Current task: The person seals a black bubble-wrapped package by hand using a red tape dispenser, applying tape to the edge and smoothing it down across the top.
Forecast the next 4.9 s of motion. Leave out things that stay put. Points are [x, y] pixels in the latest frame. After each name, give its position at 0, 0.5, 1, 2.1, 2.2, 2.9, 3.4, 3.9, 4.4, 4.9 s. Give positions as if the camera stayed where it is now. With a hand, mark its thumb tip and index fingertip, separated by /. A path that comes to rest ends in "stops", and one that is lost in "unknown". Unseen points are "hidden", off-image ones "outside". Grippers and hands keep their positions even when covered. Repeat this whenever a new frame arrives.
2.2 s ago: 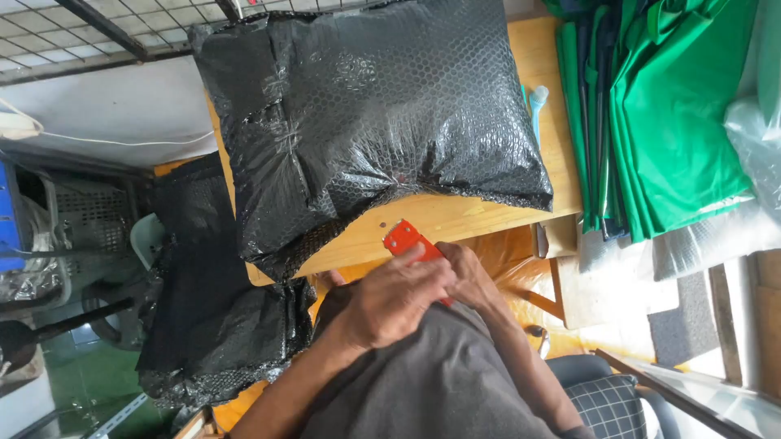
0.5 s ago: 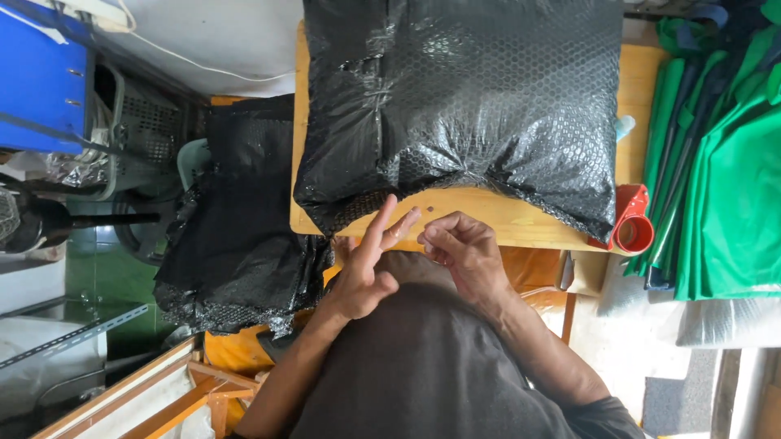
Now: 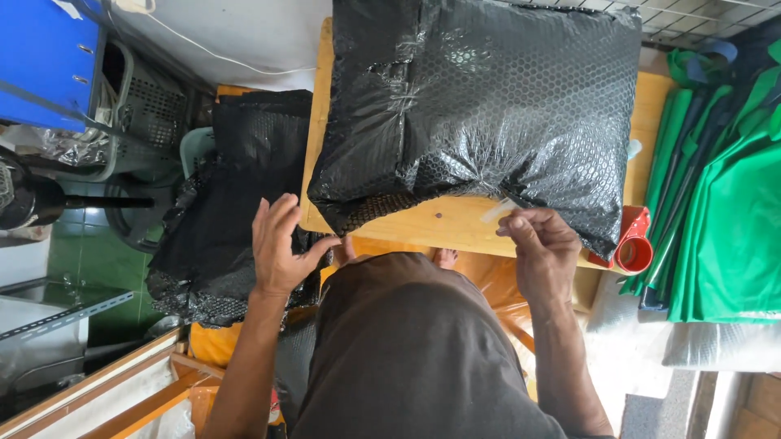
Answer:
black bubble-wrapped package: [478, 112] [475, 113] [472, 111] [468, 104] [469, 106] [463, 111] [467, 110] [465, 110] stops
piece of clear tape: [498, 211] [451, 218] [424, 222] [402, 210] [389, 215] [367, 190] [350, 194] hidden hidden hidden
left hand: [339, 239]/[300, 206] [328, 215]/[334, 209] [328, 211]/[337, 205] [319, 185]/[319, 189] [318, 185]/[320, 189] [327, 185]/[319, 186] [323, 179]/[324, 188] [324, 180]/[326, 190] [328, 188]/[323, 187] [322, 181]/[322, 180]
right hand: [512, 217]/[514, 215] [464, 224]/[467, 220] [431, 228]/[438, 219] [398, 216]/[406, 203] [389, 217]/[395, 203] [372, 196]/[375, 178] [358, 198]/[358, 192] [326, 186]/[328, 172] [337, 182]/[331, 165] [325, 187]/[325, 168]

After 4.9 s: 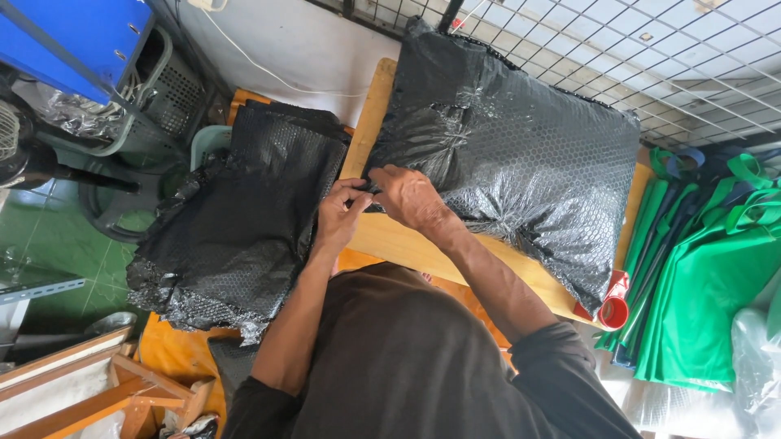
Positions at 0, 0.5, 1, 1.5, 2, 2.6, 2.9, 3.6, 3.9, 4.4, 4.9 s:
black bubble-wrapped package: [508, 159] [507, 157] [508, 157] [509, 152] [508, 150] [510, 150] [512, 147] [523, 156] [527, 162] [532, 163] [505, 173]
left hand: [371, 197]/[370, 196] [369, 196]/[369, 198] [369, 189]/[360, 197] [366, 172]/[350, 174] [365, 169]/[354, 172] [380, 182]/[359, 176] [365, 175]/[356, 172] [440, 206]/[442, 196] [441, 203]/[441, 198] [412, 154]/[379, 142] [371, 173]/[364, 197]
right hand: [372, 202]/[377, 186] [380, 193]/[381, 126] [369, 173]/[389, 133] [379, 184]/[389, 139] [362, 203]/[388, 139] [384, 199]/[385, 144] [428, 172]/[426, 153] [468, 209]/[475, 207] [472, 211]/[480, 198] [621, 248]/[631, 240] [597, 263]/[603, 252]

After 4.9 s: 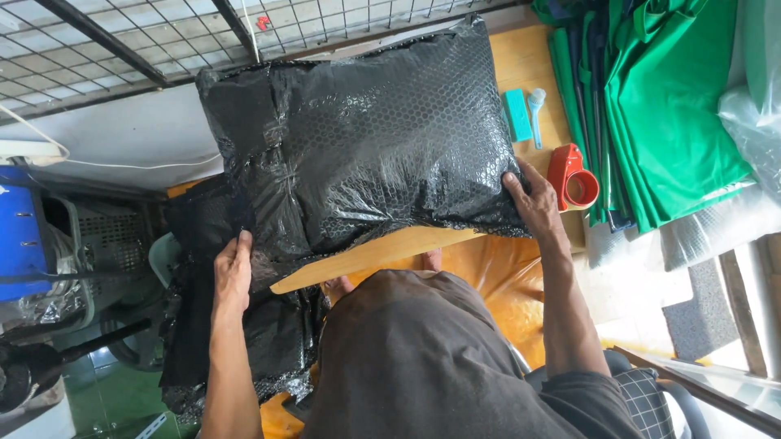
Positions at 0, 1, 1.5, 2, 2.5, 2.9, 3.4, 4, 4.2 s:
black bubble-wrapped package: [364, 149] [375, 127] [364, 130] [369, 131] [376, 123] [367, 129] stops
left hand: [247, 230]/[261, 251] [491, 217]/[498, 212] [502, 200]/[487, 208] [500, 205]/[496, 206] [508, 244]/[505, 218] [518, 249]/[509, 224] [502, 243]/[510, 233] [503, 240]/[513, 226] [504, 239]/[516, 226]
right hand: [503, 173]/[509, 156] [505, 228]/[499, 238] [484, 214]/[480, 227] [501, 216]/[502, 221] [528, 210]/[537, 204] [524, 192]/[516, 194] [503, 191]/[512, 196] [512, 201]/[526, 183] [505, 203]/[522, 181]

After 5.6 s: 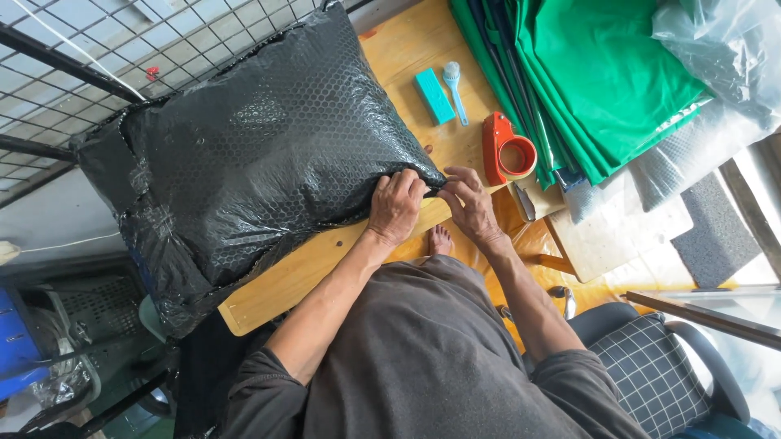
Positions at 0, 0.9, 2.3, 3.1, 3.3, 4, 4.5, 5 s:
left hand: [427, 184]/[419, 192] [429, 175]/[424, 176] [421, 225]/[412, 230] [421, 220]/[419, 225] [422, 223]/[423, 229] [421, 223]/[416, 233] [421, 223]/[419, 231] [380, 230]/[385, 232]
right hand: [439, 191]/[445, 191] [429, 189]/[438, 173] [440, 201]/[448, 196] [439, 206]/[444, 202] [435, 198]/[439, 201] [414, 207]/[414, 198] [408, 203]/[414, 203] [394, 208]/[407, 223]

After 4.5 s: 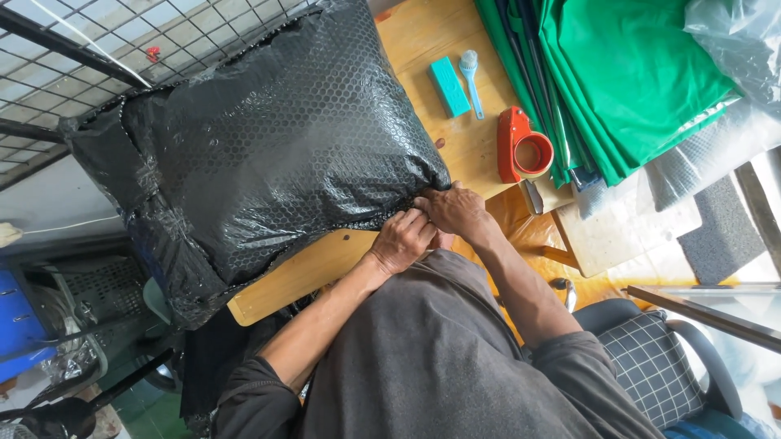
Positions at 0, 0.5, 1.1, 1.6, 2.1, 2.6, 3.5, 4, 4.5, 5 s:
left hand: [431, 223]/[429, 232] [390, 231]/[394, 233] [389, 234]/[391, 239] [380, 225]/[383, 232] [390, 220]/[387, 225] [383, 191]/[383, 200] [383, 183]/[375, 186] [427, 199]/[408, 182] [433, 181]/[427, 178] [431, 176]/[440, 174]
right hand: [417, 200]/[423, 198] [405, 211]/[418, 225] [374, 213]/[399, 217] [389, 220]/[397, 221] [378, 205]/[391, 209] [416, 191]/[426, 197] [435, 189]/[443, 177] [437, 184]/[446, 176] [441, 182]/[444, 177] [453, 177]/[455, 170]

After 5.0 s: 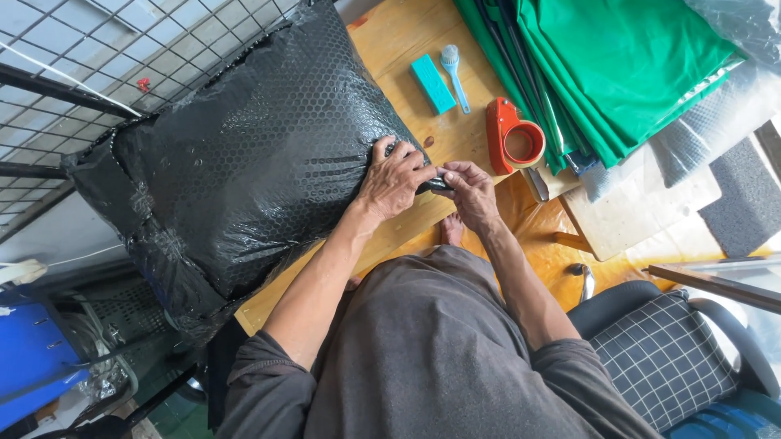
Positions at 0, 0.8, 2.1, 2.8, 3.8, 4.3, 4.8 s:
red tape dispenser: [512, 137] [502, 156] [425, 256] [412, 265] [409, 264] [408, 261] [461, 242]
left hand: [422, 176]/[431, 172] [417, 170]/[426, 171] [355, 234]/[369, 218] [373, 234]/[367, 221] [350, 231]/[334, 218] [402, 255]/[400, 242] [412, 254]/[405, 224]
right hand: [445, 174]/[448, 166] [493, 165]/[506, 173] [441, 267]/[431, 266] [419, 281]/[418, 279] [410, 289]/[426, 276] [402, 282]/[417, 278] [448, 256]/[474, 260]

